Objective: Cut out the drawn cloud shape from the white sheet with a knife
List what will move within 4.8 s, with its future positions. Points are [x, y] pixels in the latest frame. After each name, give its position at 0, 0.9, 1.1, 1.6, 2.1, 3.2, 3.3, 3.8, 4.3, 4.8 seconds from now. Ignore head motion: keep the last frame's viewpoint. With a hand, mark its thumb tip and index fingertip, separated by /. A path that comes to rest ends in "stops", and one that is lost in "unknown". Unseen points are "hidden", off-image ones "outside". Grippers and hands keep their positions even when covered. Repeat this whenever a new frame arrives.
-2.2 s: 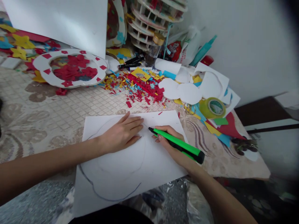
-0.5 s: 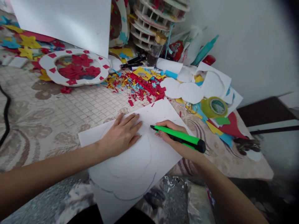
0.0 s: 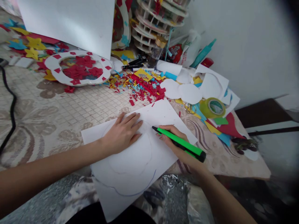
white sheet with cloud outline: [134, 153] [133, 154] [131, 158] [133, 157] [131, 157] [131, 159] [131, 159] [130, 159] [130, 158] [132, 158]
green utility knife: [180, 143] [206, 155] [200, 150] [188, 149] [187, 152] [191, 162] [191, 165] [193, 176] [196, 181] [199, 197]
left hand: [139, 133]/[142, 123] [124, 138]/[126, 123] [122, 143]/[124, 126] [140, 153]/[149, 140] [144, 158]/[151, 145] stops
right hand: [163, 137]/[159, 128] [195, 143]/[191, 133] [187, 138]/[183, 128] [170, 143]/[166, 137] [168, 146]/[163, 138] [171, 152]/[165, 144] [171, 153]/[165, 145] [171, 160]/[168, 150] [177, 164]/[176, 154] [186, 175]/[185, 164]

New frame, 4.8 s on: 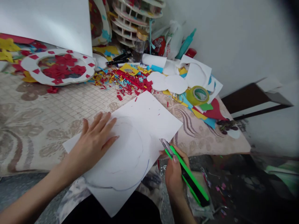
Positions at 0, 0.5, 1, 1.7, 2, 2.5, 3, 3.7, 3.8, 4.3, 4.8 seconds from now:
white sheet with cloud outline: [123, 148] [134, 141] [129, 135] [118, 139] stops
green utility knife: [185, 172] [188, 162] [167, 101] [169, 111] [168, 120] [165, 119] [165, 118] [168, 122] [167, 123] [173, 125] [173, 125]
left hand: [117, 137]/[118, 122] [102, 130]/[103, 119] [103, 144]/[101, 129] [127, 146]/[133, 136] [136, 145]/[141, 131] [137, 145]/[140, 132] unknown
right hand: [174, 156]/[173, 148] [181, 149]/[177, 139] [161, 95]/[155, 92] [155, 107]/[153, 104] [153, 117]/[150, 113] [150, 118]/[147, 113] [151, 117]/[148, 112] [152, 121]/[149, 116] [152, 122]/[148, 117] [157, 121]/[154, 117] [158, 124]/[155, 118]

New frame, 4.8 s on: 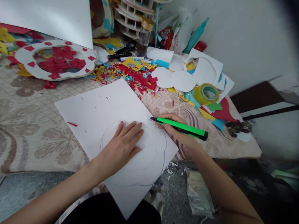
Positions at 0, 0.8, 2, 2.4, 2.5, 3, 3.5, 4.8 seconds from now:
green utility knife: [180, 127] [180, 124] [185, 125] [187, 127] [187, 127] [192, 128] [183, 125] [196, 133]
right hand: [163, 125]/[160, 119] [163, 125]/[157, 118] [170, 125]/[164, 120] [171, 127]/[165, 121] [171, 128]/[166, 122] [174, 127]/[169, 122] [167, 125]/[162, 117] [178, 131]/[175, 125]

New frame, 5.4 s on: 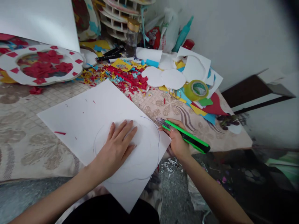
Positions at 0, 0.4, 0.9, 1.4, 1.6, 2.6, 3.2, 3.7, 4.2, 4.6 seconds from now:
white sheet with cloud outline: [108, 137] [105, 138] [105, 144] [96, 143] [98, 141] [101, 141] [101, 140] stops
green utility knife: [184, 135] [182, 131] [181, 116] [163, 95] [168, 106] [161, 105] stops
left hand: [133, 144]/[138, 130] [109, 187]/[131, 154] [133, 190]/[145, 156] [131, 166]/[139, 140] [126, 140]/[131, 125] [136, 124]/[142, 118] stops
right hand: [169, 127]/[169, 121] [168, 123]/[167, 117] [169, 112]/[166, 107] [151, 94]/[149, 90] [152, 103]/[150, 99] [147, 105]/[142, 101] [147, 106]/[141, 103] [147, 104]/[143, 100] [146, 105]/[141, 101] [147, 107]/[141, 102]

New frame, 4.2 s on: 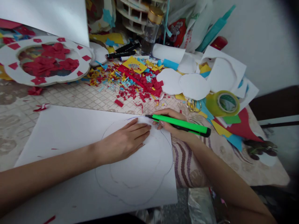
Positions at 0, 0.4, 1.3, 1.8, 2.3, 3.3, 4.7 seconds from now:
green utility knife: [179, 124] [180, 123] [188, 130] [192, 136] [194, 145] [193, 150] [200, 127]
right hand: [160, 121]/[154, 116] [160, 123]/[153, 116] [168, 128]/[161, 120] [170, 132]/[165, 123] [173, 137]/[168, 127] [173, 138]/[171, 129] [188, 119]/[183, 108]

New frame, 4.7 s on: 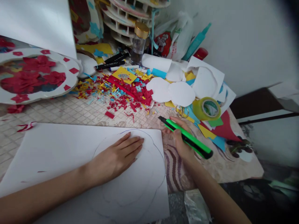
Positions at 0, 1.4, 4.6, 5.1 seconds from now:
white sheet with cloud outline: [90, 175] [90, 175] [82, 188] [82, 188]
green utility knife: [186, 136] [172, 149] hidden [190, 170]
right hand: [175, 129]/[171, 118] [162, 138]/[160, 132] unknown

